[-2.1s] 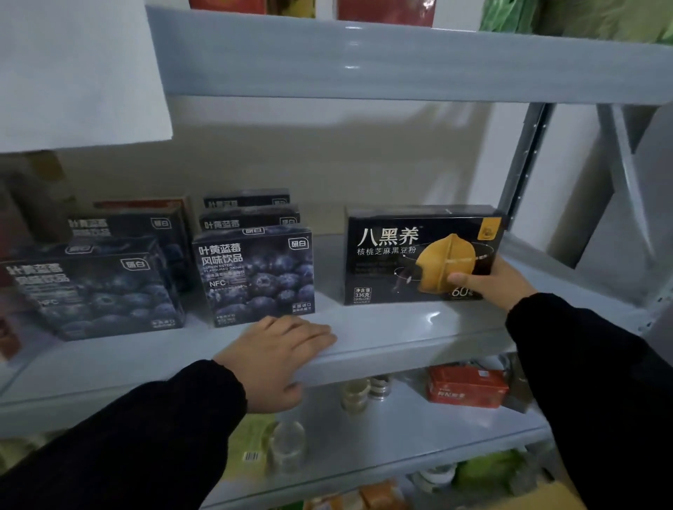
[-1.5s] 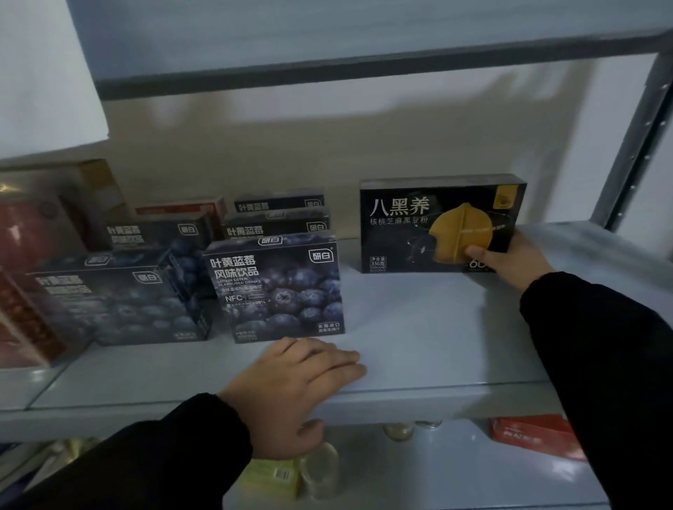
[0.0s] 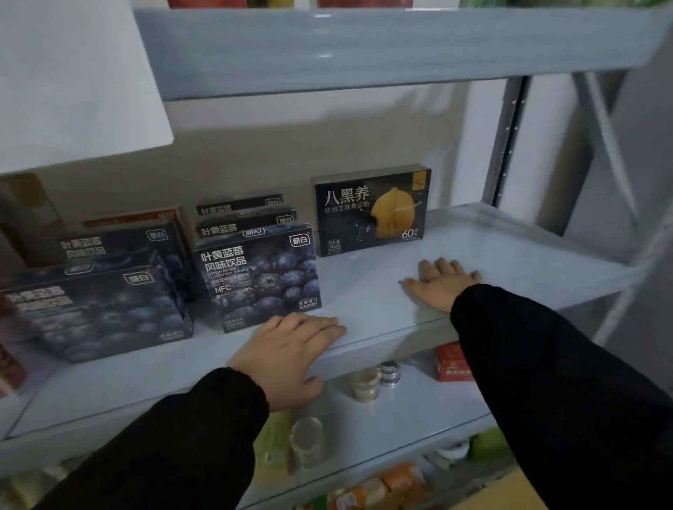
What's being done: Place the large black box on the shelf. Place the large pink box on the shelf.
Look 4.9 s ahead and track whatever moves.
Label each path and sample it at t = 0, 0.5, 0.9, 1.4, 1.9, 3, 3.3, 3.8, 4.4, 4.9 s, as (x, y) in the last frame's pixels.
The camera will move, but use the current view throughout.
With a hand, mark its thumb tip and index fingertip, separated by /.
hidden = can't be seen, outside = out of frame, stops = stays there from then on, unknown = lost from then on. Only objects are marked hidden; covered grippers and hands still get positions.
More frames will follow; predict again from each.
large pink box with blossoms: hidden hidden outside outside outside outside outside (513, 288) (413, 231) (388, 214)
left hand: (321, 379)/(339, 325) (320, 370)/(340, 318) (418, 487)/(447, 448) outside outside unknown
right hand: (404, 278)/(423, 260) (406, 372)/(440, 335) outside outside outside outside outside (524, 356)/(543, 315) (429, 276)/(431, 250) (411, 260)/(406, 242)

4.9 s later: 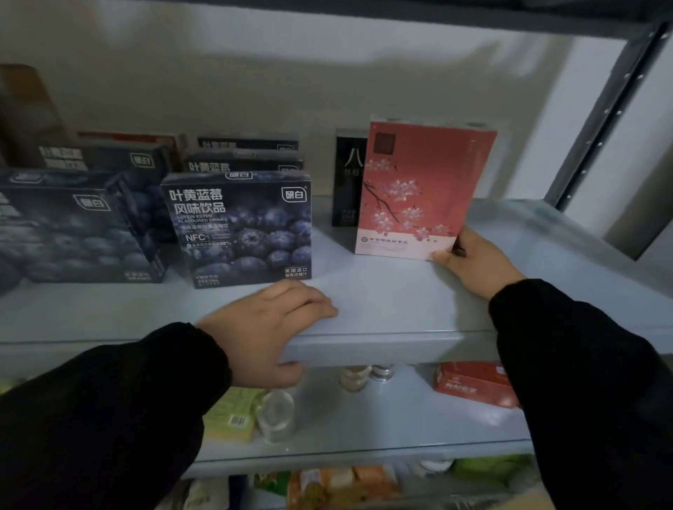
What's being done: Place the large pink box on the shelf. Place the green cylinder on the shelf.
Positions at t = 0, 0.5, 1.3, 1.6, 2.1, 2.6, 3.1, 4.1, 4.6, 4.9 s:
green cylindrical cup: hidden hidden hidden hidden hidden hidden hidden hidden outside (534, 418)
left hand: (301, 364)/(331, 306) (302, 365)/(329, 307) (302, 358)/(331, 306) (302, 361)/(328, 311) outside/(418, 502) outside outside unknown
right hand: (435, 252)/(435, 230) (436, 253)/(438, 233) (441, 263)/(452, 263) (428, 295)/(456, 285) outside outside outside unknown

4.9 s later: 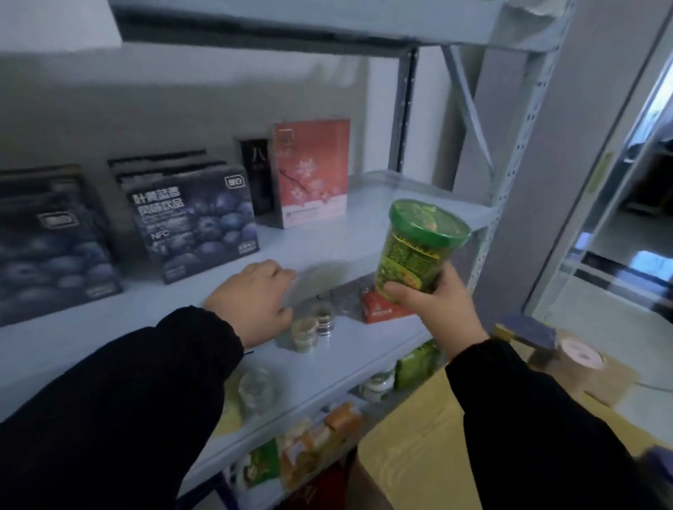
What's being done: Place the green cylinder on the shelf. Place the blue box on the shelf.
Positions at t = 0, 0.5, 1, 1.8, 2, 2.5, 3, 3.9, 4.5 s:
green cylindrical cup: (419, 250) (332, 209) (330, 204) (324, 207) stops
dark blue box with gold trim: (524, 339) (524, 339) (524, 339) (524, 339) (524, 339) (524, 339) (524, 339) (514, 359) (495, 464)
left hand: (288, 305)/(295, 271) (279, 303)/(284, 273) (274, 300)/(275, 273) (311, 342)/(302, 292) (422, 400)/(419, 356) (566, 458)/(546, 435) (557, 422)/(546, 410) (503, 374)/(511, 342) (495, 491)/(482, 436)
right hand: (383, 290)/(407, 262) (327, 247)/(337, 220) (330, 242)/(343, 234) (430, 404)/(434, 361) (499, 476)/(503, 428) (614, 502)/(613, 466) (592, 443)/(590, 424) (547, 395)/(549, 389) (519, 453)/(506, 405)

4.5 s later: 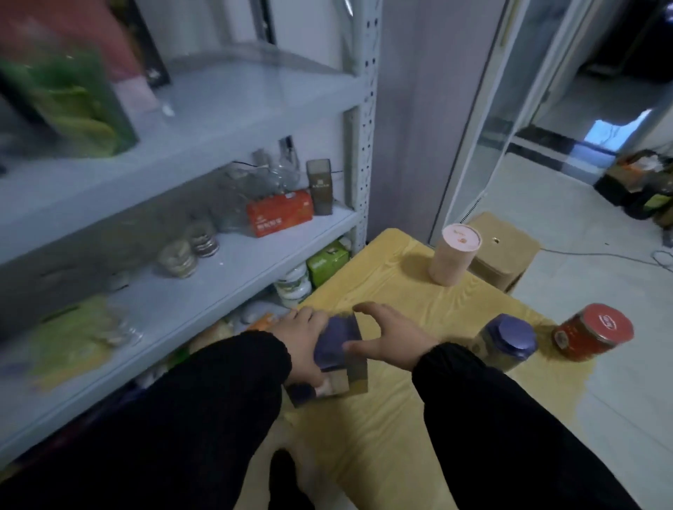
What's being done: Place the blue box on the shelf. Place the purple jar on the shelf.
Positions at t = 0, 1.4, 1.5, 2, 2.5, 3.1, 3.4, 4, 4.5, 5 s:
dark blue box with gold trim: (331, 360) (216, 45) (214, 39) (203, 26) stops
left hand: (321, 384)/(320, 338) (96, 239)/(105, 184) (93, 246)/(110, 188) (69, 182)/(102, 177) (107, 233)/(107, 180) (92, 229)/(97, 178) (96, 227)/(92, 169) (293, 407)/(311, 381) (437, 383)/(450, 350) (519, 368)/(528, 336)
right hand: (343, 349)/(350, 304) (232, 60)/outside (216, 64)/(214, 5) (208, 49)/outside (198, 80)/(206, 21) (191, 124)/(213, 113) (159, 180)/(198, 161) (346, 411)/(377, 387) (471, 422)/(482, 406) (520, 431)/(521, 416)

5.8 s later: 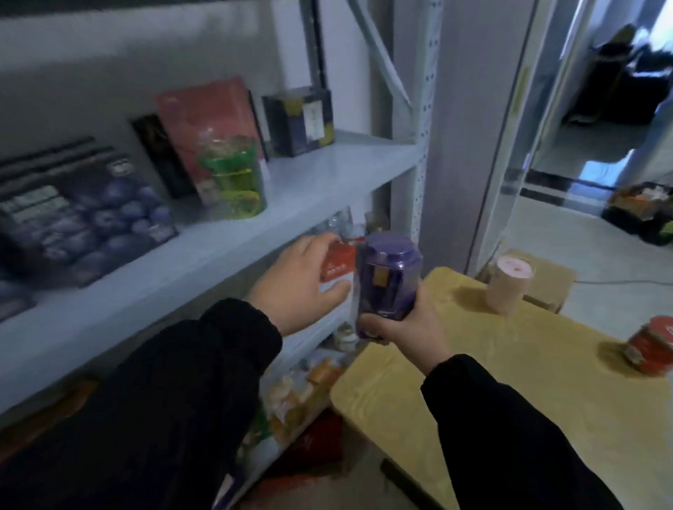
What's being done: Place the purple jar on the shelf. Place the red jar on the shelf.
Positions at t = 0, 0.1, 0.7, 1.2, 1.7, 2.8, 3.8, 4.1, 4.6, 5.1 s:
purple hexagonal jar: (387, 284) (359, 270) (327, 159) (328, 127) stops
red jar with red lid: (652, 346) (652, 346) (652, 346) (652, 346) (652, 346) (652, 346) (652, 346) (654, 341) (626, 373) (508, 381)
left hand: (346, 279)/(336, 236) (276, 276)/(270, 238) (230, 279)/(225, 242) (234, 284)/(225, 243) (233, 283)/(224, 244) (377, 339)/(378, 320) outside/(667, 349) outside outside/(665, 356) (545, 381)/(528, 338)
right hand: (364, 328)/(387, 286) (330, 313)/(359, 273) (303, 190)/(333, 156) (315, 161)/(342, 160) (325, 160)/(360, 149) (430, 365)/(444, 329) outside outside outside (535, 425)/(529, 365)

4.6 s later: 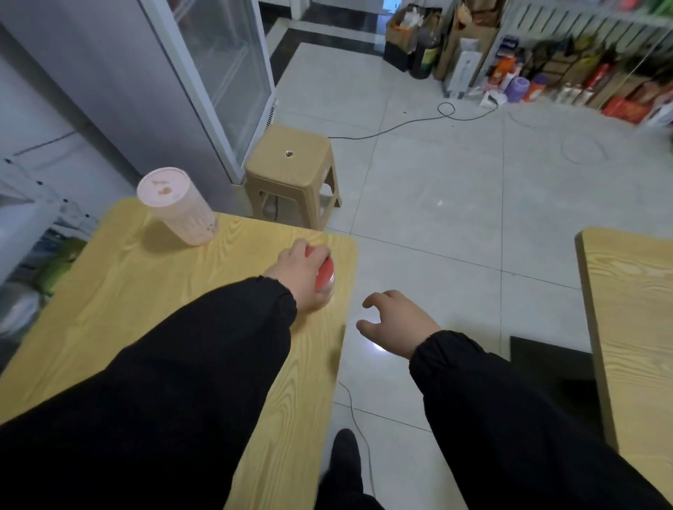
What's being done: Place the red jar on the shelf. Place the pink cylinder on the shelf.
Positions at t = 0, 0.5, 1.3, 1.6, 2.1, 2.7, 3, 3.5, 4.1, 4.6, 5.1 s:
red jar with red lid: (319, 273) (99, 408) outside outside outside outside outside outside outside hidden hidden
pale pink cylinder: (177, 206) (177, 206) (177, 206) (177, 206) (177, 206) (177, 206) (177, 206) (177, 206) (177, 206) (177, 206) (166, 255)
left hand: (331, 293)/(326, 257) (46, 453)/(40, 375) unknown
right hand: (360, 318)/(365, 300) outside/(106, 383) outside outside outside outside outside outside (85, 351)/(133, 305) (176, 316)/(203, 290) (177, 332)/(199, 307)

